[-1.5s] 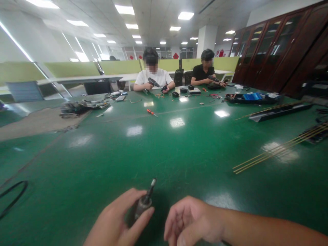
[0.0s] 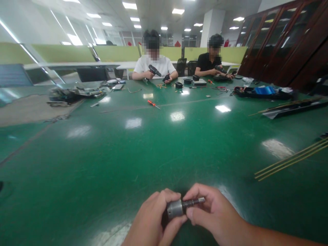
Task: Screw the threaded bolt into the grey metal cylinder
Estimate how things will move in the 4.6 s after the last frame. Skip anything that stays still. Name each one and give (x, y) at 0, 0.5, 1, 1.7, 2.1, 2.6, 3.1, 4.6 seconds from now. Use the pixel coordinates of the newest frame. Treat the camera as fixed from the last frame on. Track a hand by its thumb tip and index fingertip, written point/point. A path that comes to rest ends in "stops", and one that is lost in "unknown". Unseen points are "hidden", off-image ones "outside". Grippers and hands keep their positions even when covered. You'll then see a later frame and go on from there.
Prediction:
left hand: (180, 216)/(181, 201) (178, 214)/(178, 200) (179, 215)/(179, 200) (180, 215)/(179, 199) (179, 216)/(179, 200) (179, 216)/(178, 199) (179, 215)/(178, 199) (174, 215)/(175, 199)
right hand: (186, 214)/(185, 209) (187, 214)/(187, 209) (188, 213)/(188, 210) (186, 215)/(188, 209) (186, 214)/(188, 208) (186, 214)/(188, 209) (186, 212)/(189, 209) (187, 206)/(191, 207)

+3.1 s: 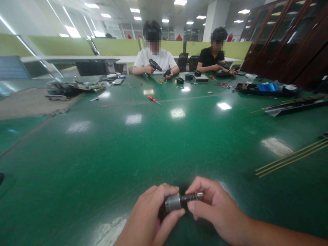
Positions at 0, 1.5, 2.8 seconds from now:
left hand: (179, 209)/(178, 194) (175, 209)/(175, 193) (170, 210)/(168, 193)
right hand: (186, 207)/(190, 204) (188, 201)/(191, 202) (192, 196)/(195, 197)

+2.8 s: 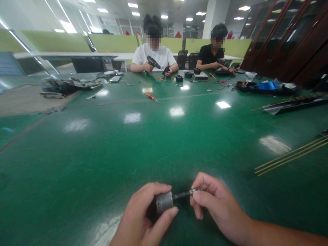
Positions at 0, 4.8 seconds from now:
right hand: (191, 195)/(194, 196) outside/(189, 244)

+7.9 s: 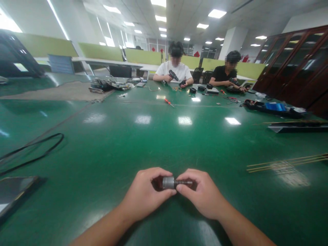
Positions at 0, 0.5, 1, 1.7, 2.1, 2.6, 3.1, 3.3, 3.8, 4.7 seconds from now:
dark threaded bolt: (183, 182) (183, 182) (182, 182) (182, 182) (181, 180) (180, 179) (180, 179) (180, 179) stops
left hand: (174, 190)/(174, 180) (174, 191)/(173, 180) (174, 190)/(173, 179) (174, 190)/(172, 179) (173, 189)/(171, 179) (173, 189)/(170, 179) (173, 188)/(170, 178) (173, 188)/(170, 178) (173, 186)/(170, 176) (171, 184)/(169, 174)
right hand: (178, 187)/(176, 187) (178, 188)/(176, 188) (178, 187)/(177, 186) (180, 187)/(179, 186) (181, 185)/(180, 184) (183, 184)/(182, 183) (185, 183)/(183, 183) (185, 183)/(184, 183) (185, 182)/(184, 182) (187, 180)/(187, 179)

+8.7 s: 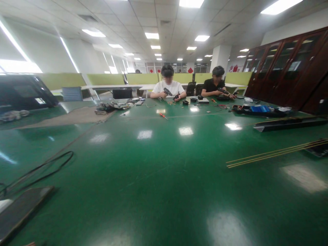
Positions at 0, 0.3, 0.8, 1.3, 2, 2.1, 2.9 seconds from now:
grey metal cylinder: hidden hidden (164, 180) (164, 187) (164, 182) stops
dark threaded bolt: hidden hidden (175, 177) (176, 184) stops

